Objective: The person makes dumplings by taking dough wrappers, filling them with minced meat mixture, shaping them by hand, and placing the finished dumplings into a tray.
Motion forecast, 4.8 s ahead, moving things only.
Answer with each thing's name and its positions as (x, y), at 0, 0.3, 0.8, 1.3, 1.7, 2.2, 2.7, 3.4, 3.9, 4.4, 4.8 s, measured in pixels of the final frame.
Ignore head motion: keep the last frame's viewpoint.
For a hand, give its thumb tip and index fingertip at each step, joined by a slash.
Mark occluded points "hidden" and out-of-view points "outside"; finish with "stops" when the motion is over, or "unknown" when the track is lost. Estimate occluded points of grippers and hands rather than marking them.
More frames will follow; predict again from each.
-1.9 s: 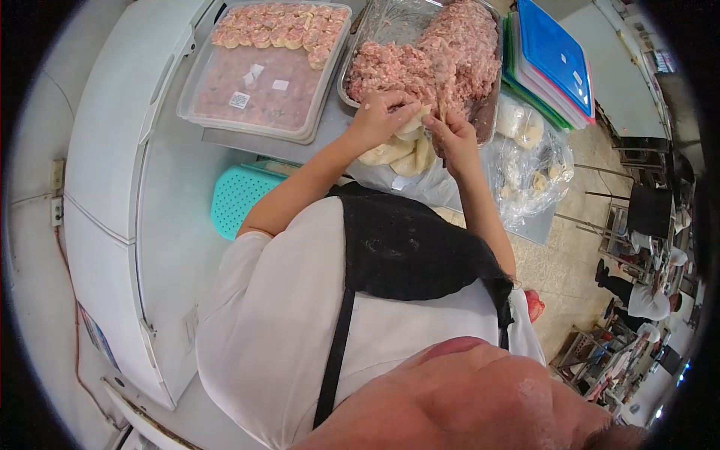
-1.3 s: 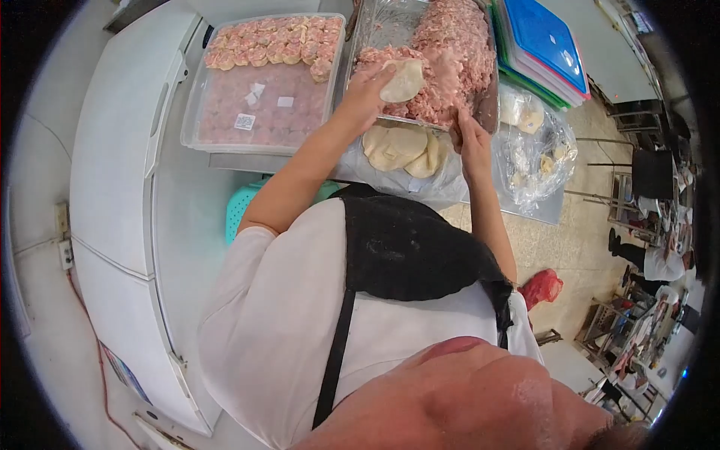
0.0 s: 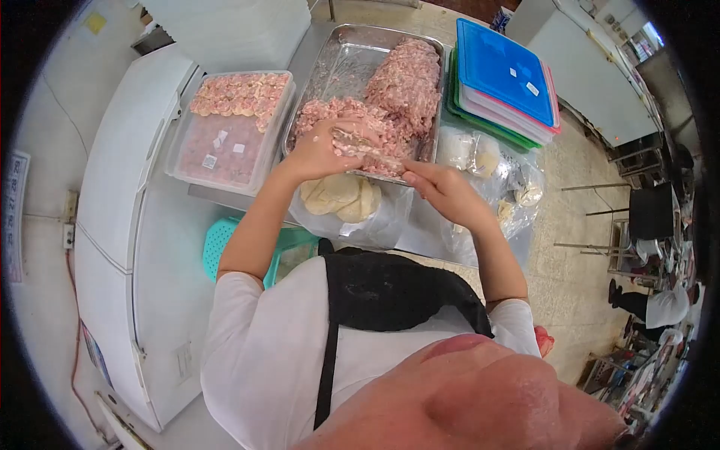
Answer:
metal spreading knife: (385, 161) (394, 154) (397, 141) (295, 164) (252, 165) (391, 215) (406, 172) (399, 170) (337, 128) (342, 133) (338, 143)
dumpling wrapper with meat filling: (347, 142) (352, 152) (321, 140) (270, 148) (235, 153) (245, 127) (251, 122) stops
dumpling wrapper with meat filling: hidden hidden hidden hidden hidden hidden hidden (355, 205) (326, 193) (298, 154) (306, 125)
left hand: (360, 161)/(367, 130) (362, 160)/(357, 139) (340, 157)/(333, 115) (278, 169)/(280, 142) (240, 175)/(245, 150) (244, 136)/(241, 106) (253, 129)/(255, 103) (360, 197)/(360, 195) (320, 179)/(335, 176) (286, 139)/(303, 135) (278, 101)/(308, 94)
right hand: (408, 179)/(404, 162) (414, 163)/(408, 149) (421, 152)/(419, 142) (311, 174)/(313, 156) (271, 184)/(276, 167) (391, 236)/(390, 227) (422, 191)/(423, 192) (408, 175)/(418, 179) (348, 130)/(358, 127) (342, 142)/(345, 141) (355, 155)/(362, 146)

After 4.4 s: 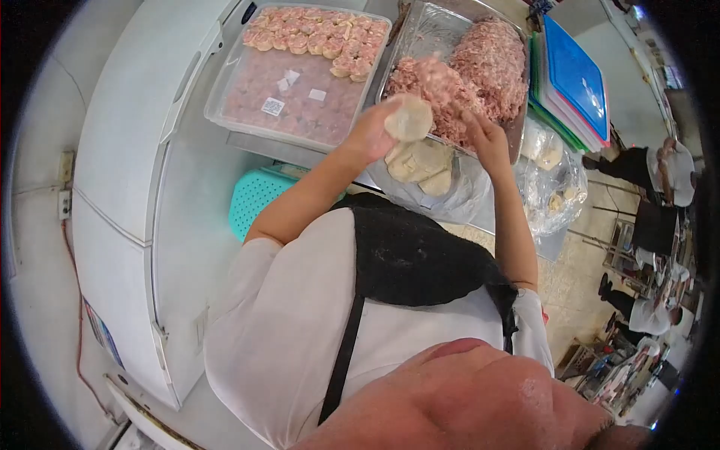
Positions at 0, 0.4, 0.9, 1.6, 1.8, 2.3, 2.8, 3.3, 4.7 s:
metal spreading knife: (460, 107) (465, 120) (482, 122) (487, 142) (494, 127) (475, 133) (433, 113) (484, 165) (501, 155)
dumpling wrapper with meat filling: (408, 118) (417, 87) (435, 86) (463, 132) (431, 105) (435, 108) (356, 90) (301, 65) (327, 64)
left hand: (398, 98)/(414, 98) (389, 52)/(426, 54) (424, 53)/(448, 60) (467, 147)/(473, 125) (454, 124)/(446, 106) (451, 133)/(457, 101) (372, 115)/(374, 85) (306, 79)/(303, 51) (432, 158)/(430, 151)
right hand: (464, 118)/(458, 115) (484, 139)/(487, 130) (506, 144)/(504, 132) (503, 153)/(495, 138) (514, 147)/(513, 131) (497, 156)/(493, 138) (442, 137)/(443, 116) (487, 182)/(479, 170) (508, 161)/(511, 160)

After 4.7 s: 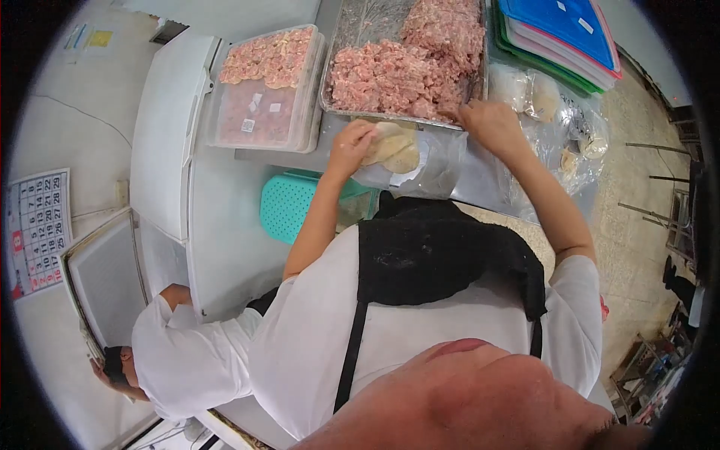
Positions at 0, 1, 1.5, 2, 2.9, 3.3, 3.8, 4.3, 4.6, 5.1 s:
metal spreading knife: (453, 112) (373, 82) (462, 111) (372, 91) (400, 101) (388, 89) (346, 118) (452, 174) (445, 139) (450, 118)
dumpling wrapper with meat filling: (382, 139) (329, 70) (283, 66) (339, 85) (366, 93) (335, 92) (250, 110) (260, 86) stops
left hand: (375, 135)/(376, 129) (287, 57)/(338, 47) (282, 63)/(291, 44) (361, 107)/(368, 73) (385, 108)/(381, 75) (349, 108)/(340, 74) (259, 123)/(256, 107) (264, 87)/(247, 60) (261, 90)/(249, 63) (385, 151)/(386, 135)
right hand: (463, 117)/(472, 116) (417, 103)/(406, 85) (467, 110)/(486, 112) (401, 109)/(403, 97) (438, 113)/(431, 101) (425, 99)/(421, 82) (362, 136)/(369, 119) (449, 207)/(454, 194) (454, 166)/(460, 155) (468, 120)/(476, 124)

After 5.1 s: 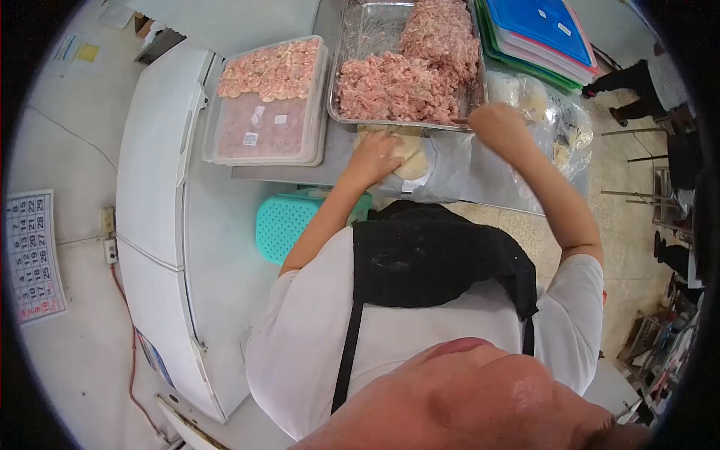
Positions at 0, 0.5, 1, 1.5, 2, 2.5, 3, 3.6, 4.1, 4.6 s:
metal spreading knife: (461, 120) (463, 109) (455, 92) (426, 97) (411, 82) (393, 81) (434, 104) (450, 93) (452, 94) (471, 79)
dumpling wrapper with meat filling: hidden (395, 141) (367, 109) (348, 82) (360, 64) (357, 63) (382, 90) (395, 85) (408, 86) (412, 83)
left hand: (399, 157)/(398, 142) (384, 138)/(384, 135) (350, 105)/(355, 97) (335, 80)/(342, 75) (320, 48)/(360, 42) (317, 50)/(356, 45) (399, 110)/(403, 73) (415, 106)/(398, 72) (430, 110)/(424, 87) (432, 103)/(425, 71)
right hand: (478, 121)/(485, 125) (486, 105)/(494, 106) (459, 92)/(471, 92) (441, 101)/(441, 108) (430, 94)/(433, 87) (426, 97)/(419, 82) (454, 114)/(445, 106) (477, 100)/(471, 89) (482, 107)/(472, 91) (497, 102)/(489, 93)

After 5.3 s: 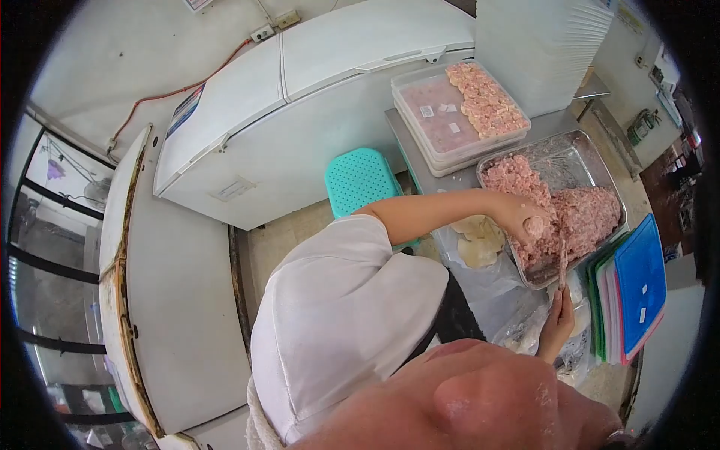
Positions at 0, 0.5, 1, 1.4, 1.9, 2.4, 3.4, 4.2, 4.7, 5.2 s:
metal spreading knife: (562, 268) (545, 279) (539, 287) (537, 293) (538, 298) (530, 288) (563, 251) (550, 256) (531, 256) (542, 260)
dumpling wrapper with meat filling: (534, 226) (540, 239) (536, 250) (534, 258) (538, 266) (527, 253) (535, 206) (474, 103) (463, 99) (465, 98)
left hand: (525, 251)/(547, 229) (532, 261)/(540, 248) (528, 270)/(538, 259) (526, 279)/(535, 268) (527, 298)/(538, 278) (517, 283)/(529, 268) (530, 230)/(548, 207) (468, 115)/(479, 95) (462, 103)/(474, 80) (474, 163)/(491, 157)
right hand: (560, 294)/(566, 285) (545, 307)/(547, 298) (537, 313)/(541, 304) (535, 320)/(539, 310) (536, 328)/(541, 318) (528, 313)/(533, 302) (562, 279)/(567, 272) (538, 270)/(543, 268) (517, 267)/(521, 266) (547, 272)/(549, 287)

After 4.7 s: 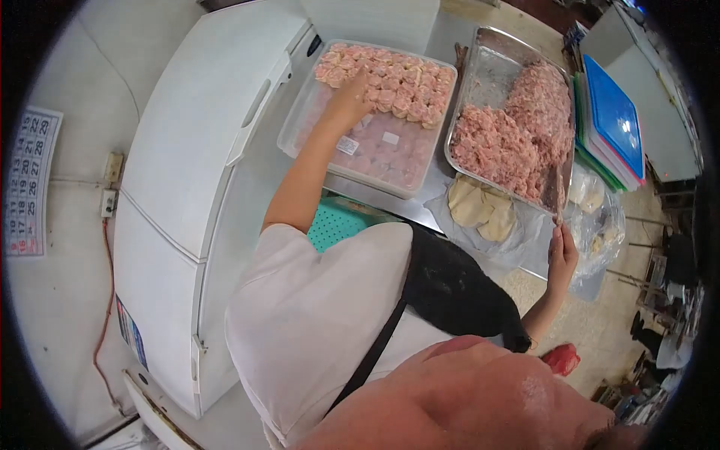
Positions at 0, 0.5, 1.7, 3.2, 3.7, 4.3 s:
metal spreading knife: (559, 208) (561, 196) (535, 191) (578, 168) (555, 202) (561, 186)
dumpling wrapper with meat filling: hidden hidden (485, 181) (540, 144) (531, 190) (523, 162)
left hand: (371, 104)/(362, 67) (478, 188)/(483, 162) (482, 174)/(485, 164) (553, 145)/(539, 114) (537, 207)/(547, 183) (532, 182)/(526, 154)
right hand: (558, 229)/(555, 221) (574, 205)/(578, 210) (537, 199)/(541, 201) (587, 193)/(575, 186) (571, 217)/(562, 202) (576, 195)/(573, 183)

